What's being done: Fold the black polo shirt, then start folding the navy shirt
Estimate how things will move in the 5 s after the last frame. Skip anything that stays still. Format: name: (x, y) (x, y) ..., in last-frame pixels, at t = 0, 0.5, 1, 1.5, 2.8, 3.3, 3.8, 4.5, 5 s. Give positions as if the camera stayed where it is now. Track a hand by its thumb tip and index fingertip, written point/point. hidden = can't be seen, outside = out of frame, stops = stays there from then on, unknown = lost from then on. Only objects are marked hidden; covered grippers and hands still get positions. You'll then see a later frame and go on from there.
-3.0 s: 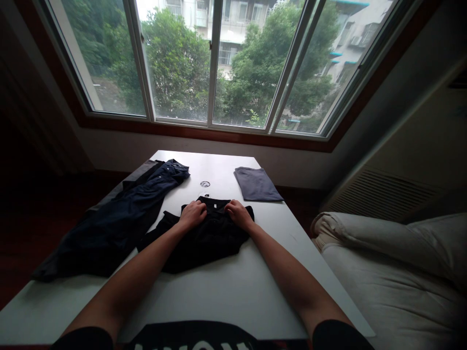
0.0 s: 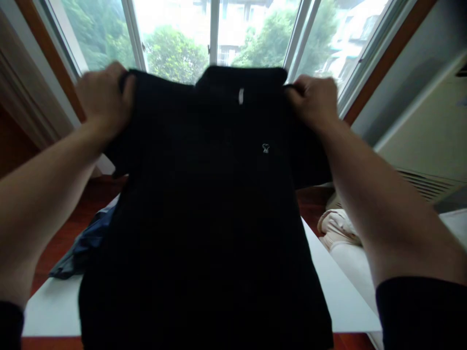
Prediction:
black polo shirt: (210, 219) (214, 241) (211, 229) (209, 231) (209, 233) (209, 231) (209, 232) (211, 230) (216, 231)
navy shirt: (93, 238) (93, 238) (93, 238) (93, 238) hidden (145, 200) (134, 210) stops
right hand: (297, 77)/(298, 84) (224, 184)/(224, 181) (219, 190)/(221, 184) (226, 189)/(227, 184) (237, 191)/(236, 189) (251, 183)/(250, 183) (261, 190)/(265, 189) (256, 188)/(257, 188) (263, 184)/(263, 182)

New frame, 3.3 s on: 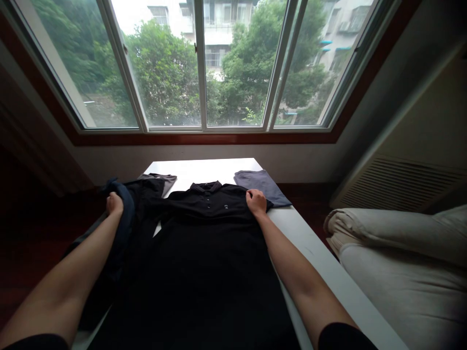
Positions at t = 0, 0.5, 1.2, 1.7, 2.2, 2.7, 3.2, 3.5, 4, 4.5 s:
navy shirt: (118, 231) (101, 249) stops
left hand: (118, 191)/(119, 193) (153, 204)/(153, 198) (242, 301)/(251, 272) (210, 227)/(209, 215) (194, 207)/(189, 199) (189, 199)/(184, 194) (236, 283)/(244, 258) outside outside (238, 282)/(234, 283)
right hand: (249, 194)/(247, 194) (261, 201)/(264, 199) (254, 200)/(255, 199) (262, 194)/(262, 193) (218, 213)/(218, 204) (213, 206)/(214, 198) (256, 197)/(264, 194) (255, 197)/(256, 195) (223, 197)/(222, 198) (221, 209)/(221, 203)

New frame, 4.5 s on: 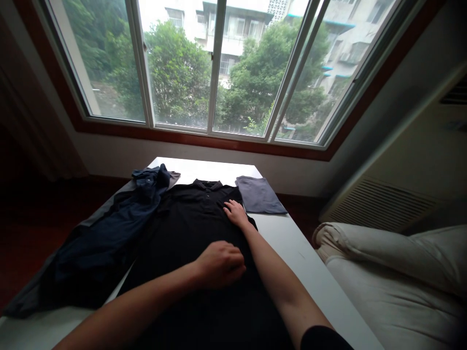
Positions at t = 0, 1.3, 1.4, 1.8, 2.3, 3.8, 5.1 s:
black polo shirt: (197, 247) (202, 252) stops
left hand: (245, 271)/(240, 272) (174, 203)/(173, 201) (172, 205)/(165, 200) (175, 208)/(166, 195) (172, 201)/(166, 188) (166, 197)/(160, 185) (181, 202)/(174, 196)

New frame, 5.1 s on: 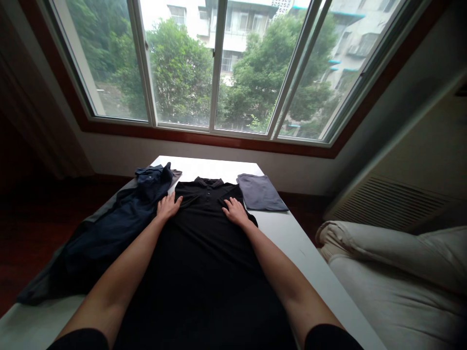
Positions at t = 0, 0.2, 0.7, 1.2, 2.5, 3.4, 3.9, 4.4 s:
black polo shirt: (204, 249) (203, 251) (203, 248) (206, 233) (204, 233) (205, 226) (197, 225) (192, 224)
left hand: (181, 199)/(175, 193) (179, 204)/(172, 198) (190, 203)/(187, 197) (195, 192)/(188, 186) (230, 266)/(237, 257) (263, 292)/(263, 282) (246, 291)/(246, 282) (232, 284)/(232, 283)
right hand: (223, 209)/(225, 201) (223, 212)/(226, 203) (226, 202)/(228, 196) (224, 193)/(226, 187) (236, 195)/(234, 195) (235, 185)/(233, 187) (229, 182)/(230, 183) (224, 171)/(225, 175)

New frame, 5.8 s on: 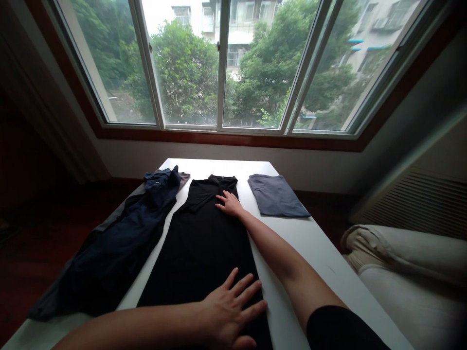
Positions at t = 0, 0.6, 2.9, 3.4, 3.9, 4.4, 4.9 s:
black polo shirt: (204, 245) (215, 257) (230, 242) (228, 241) (228, 240) (229, 245) (229, 245)
left hand: outside/(272, 304) (201, 211)/(202, 214) (222, 185)/(222, 182) (228, 198)/(225, 189) (230, 197)/(227, 187) (221, 280)/(236, 261) (184, 334)/(225, 320)
right hand: (217, 205)/(218, 197) (204, 243)/(203, 242) outside (218, 320)/(207, 283) (227, 343)/(208, 306) (275, 280)/(260, 275) (268, 331)/(245, 303)

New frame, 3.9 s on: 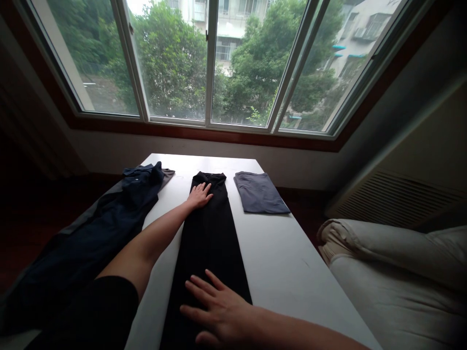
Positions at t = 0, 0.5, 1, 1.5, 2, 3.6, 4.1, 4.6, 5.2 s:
black polo shirt: (209, 239) (209, 244) (209, 244) (208, 248) (209, 247) (209, 255) (202, 306) (205, 247) (206, 243)
left hand: (213, 195)/(211, 185) (198, 281)/(215, 261) (152, 343)/(197, 325) outside/(199, 319) (187, 305)/(206, 298) unknown
right hand: (197, 349)/(180, 311) (252, 278)/(237, 274) (241, 329)/(220, 304) (235, 309)/(220, 300) (235, 297)/(221, 288) (250, 346)/(223, 343) outside (229, 207)/(230, 205) (229, 216)/(225, 212)

